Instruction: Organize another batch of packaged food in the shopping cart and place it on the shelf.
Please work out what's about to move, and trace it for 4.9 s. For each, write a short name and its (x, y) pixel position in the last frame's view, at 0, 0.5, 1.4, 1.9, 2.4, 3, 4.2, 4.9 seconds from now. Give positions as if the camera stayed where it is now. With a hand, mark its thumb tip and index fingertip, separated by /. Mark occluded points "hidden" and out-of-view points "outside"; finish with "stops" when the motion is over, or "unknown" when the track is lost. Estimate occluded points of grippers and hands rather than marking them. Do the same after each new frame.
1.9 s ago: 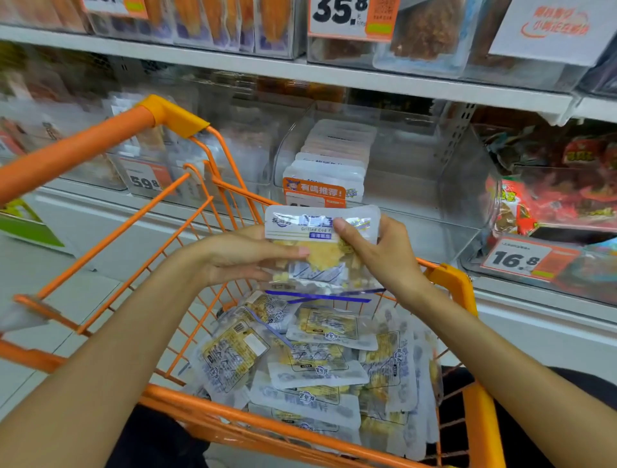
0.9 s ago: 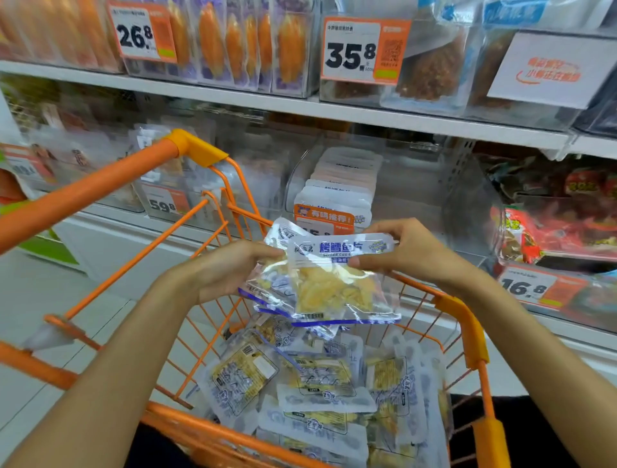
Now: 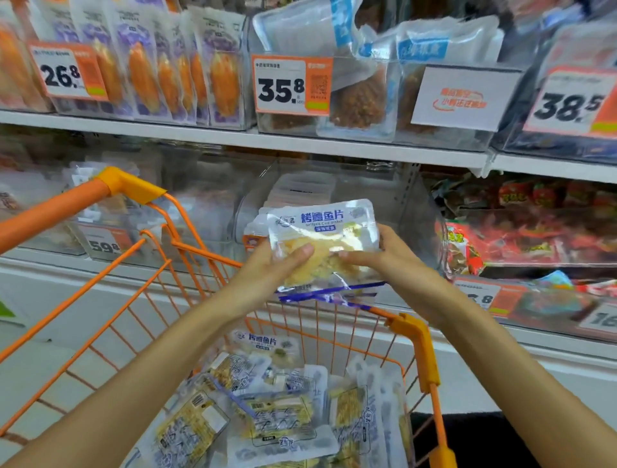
stack of fish snack packets: (324, 253) (369, 202) (359, 209) (360, 204) (364, 204) (356, 204) (351, 206) (351, 206)
fish snack packet: (324, 245) (371, 198) (359, 209) (359, 204) (364, 204) (356, 204) (351, 206) (351, 206)
fish snack packet: (185, 431) (185, 431) (185, 431) (185, 431) (185, 431) (185, 431) (185, 431) (202, 342)
fish snack packet: (280, 425) hidden hidden hidden hidden hidden (270, 424) (271, 366)
left hand: (312, 248)/(321, 235) (366, 207)/(350, 189) (356, 208)/(355, 185) (352, 202)/(353, 175) (347, 196)/(348, 168) (343, 201)/(352, 171) (254, 397)/(247, 385) (219, 322)/(224, 318)
right hand: (333, 254)/(347, 227) (375, 211)/(401, 196) (368, 210)/(368, 193) (369, 206)/(369, 187) (365, 216)/(389, 207) (359, 214)/(381, 208) (298, 463)/(280, 388) (299, 339)/(300, 353)

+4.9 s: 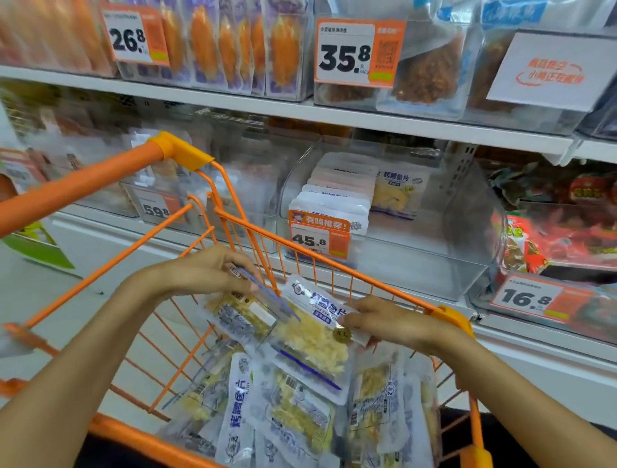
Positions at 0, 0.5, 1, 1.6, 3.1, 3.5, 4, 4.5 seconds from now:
fish snack packet: (246, 309) (271, 410) (264, 392) (282, 311) (235, 330) (243, 319) (255, 269) hidden
fish snack packet: (313, 340) (343, 345) (333, 334) (329, 319) (244, 305) (239, 304) hidden hidden
fish snack packet: hidden hidden hidden hidden (321, 339) (339, 294) (344, 283) (298, 284)
left hand: (260, 293)/(265, 290) (265, 357)/(266, 372) (252, 368)/(259, 327) (265, 267)/(271, 280) (234, 282)/(234, 278) (238, 262)/(231, 268) (237, 216)/(249, 223) (258, 223)/(268, 234)
right hand: (336, 318)/(336, 332) (354, 325)/(360, 333) (341, 317)/(333, 300) (336, 293)/(312, 284) (313, 333)/(338, 340) (343, 281)/(333, 270) (346, 259)/(338, 254) (297, 266)/(322, 217)

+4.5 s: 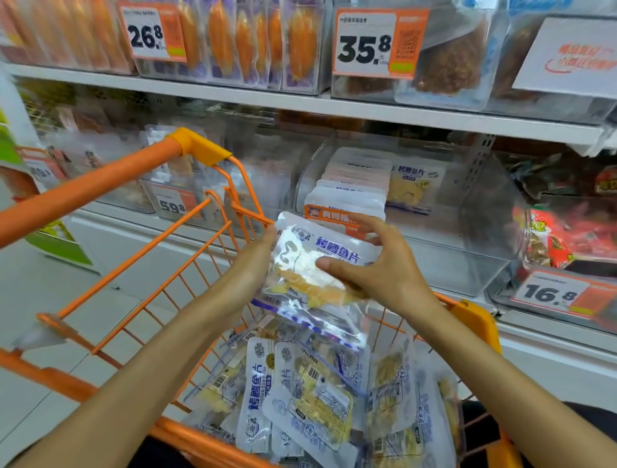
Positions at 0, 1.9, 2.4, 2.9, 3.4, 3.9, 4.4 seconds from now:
fish snack packet: (316, 280) (420, 200) (419, 193) (416, 193) (414, 194) (417, 194) (438, 192)
left hand: (276, 219)/(284, 230) (407, 193)/(405, 160) (405, 191)/(408, 162) (395, 192)/(405, 159) (398, 191)/(400, 160) (399, 183)/(401, 156) (375, 251)/(373, 255)
right hand: (317, 262)/(340, 213) (421, 209)/(437, 204) unknown

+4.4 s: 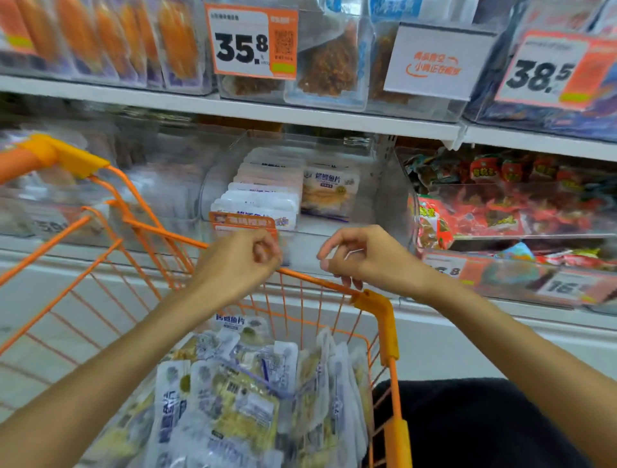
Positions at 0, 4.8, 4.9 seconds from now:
left hand: (281, 255)/(278, 259) (197, 360)/(203, 338) unknown
right hand: (318, 262)/(318, 261) (357, 457)/(306, 389) (341, 450)/(308, 397)

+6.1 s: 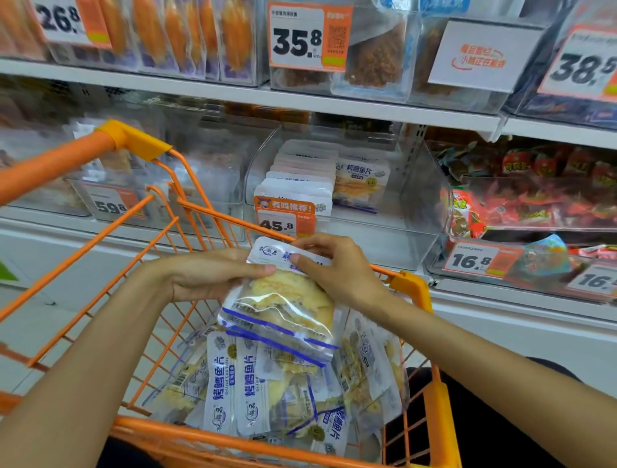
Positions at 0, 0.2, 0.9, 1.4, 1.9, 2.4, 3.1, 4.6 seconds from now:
stack of fish snack packets: (280, 304) (283, 254) (384, 172) (366, 188) (362, 192) (361, 192) (362, 193) (366, 191)
fish snack packet: (284, 297) (285, 247) (385, 170) (366, 188) (362, 192) (361, 192) (362, 193) (366, 191)
left hand: (282, 266)/(287, 264) (273, 232)/(284, 227) (374, 161)/(371, 155) (357, 176)/(342, 160) (346, 177)/(349, 149) (339, 187)/(352, 151) (344, 189)/(351, 149) (311, 341)/(321, 321)
right hand: (289, 254)/(289, 240) (326, 231)/(348, 213) (396, 180)/(417, 174) (377, 194)/(390, 190) (363, 200)/(375, 196) (360, 198)/(369, 200) (360, 199)/(373, 198) (414, 353)/(399, 323)

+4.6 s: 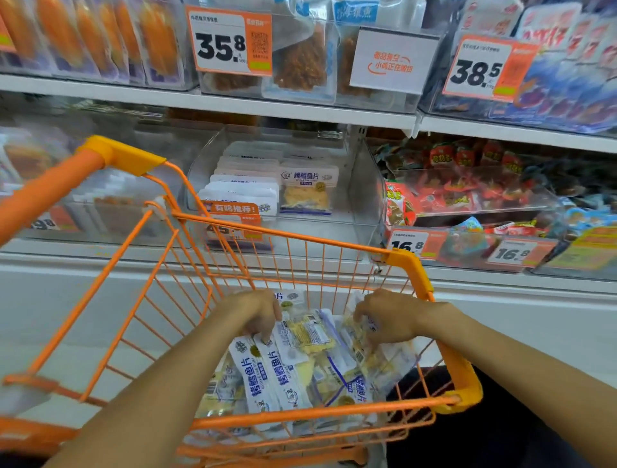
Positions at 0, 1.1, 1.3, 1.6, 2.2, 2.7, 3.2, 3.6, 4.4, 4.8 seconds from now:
stack of fish snack packets: hidden (313, 288) (302, 290) (290, 284) (286, 285) (252, 292) (280, 291) (271, 291) (332, 266) (333, 173)
fish snack packet: (292, 371) (292, 371) (292, 371) (332, 378) (310, 312) (260, 298) (292, 294) (287, 295) hidden hidden
fish snack packet: (256, 378) (256, 378) (256, 378) (256, 378) (256, 378) (304, 377) (335, 341) (334, 313) (361, 255) (348, 168)
left hand: (267, 339)/(277, 319) (304, 289)/(284, 287) (294, 289)/(291, 288) (289, 275)/(286, 276) (308, 289)/(298, 293) (249, 289)/(245, 269) (288, 293)/(279, 291) (285, 270)/(282, 294) (337, 266)/(330, 265) (325, 183)/(299, 146)
right hand: (362, 337)/(349, 311) (332, 281)/(327, 281) (315, 321)/(311, 311) (335, 390)/(328, 340) (324, 305)/(322, 311) (301, 385)/(293, 315) (335, 330)/(324, 317) (329, 313)/(330, 313) (349, 260)/(339, 272) (345, 179)/(365, 164)

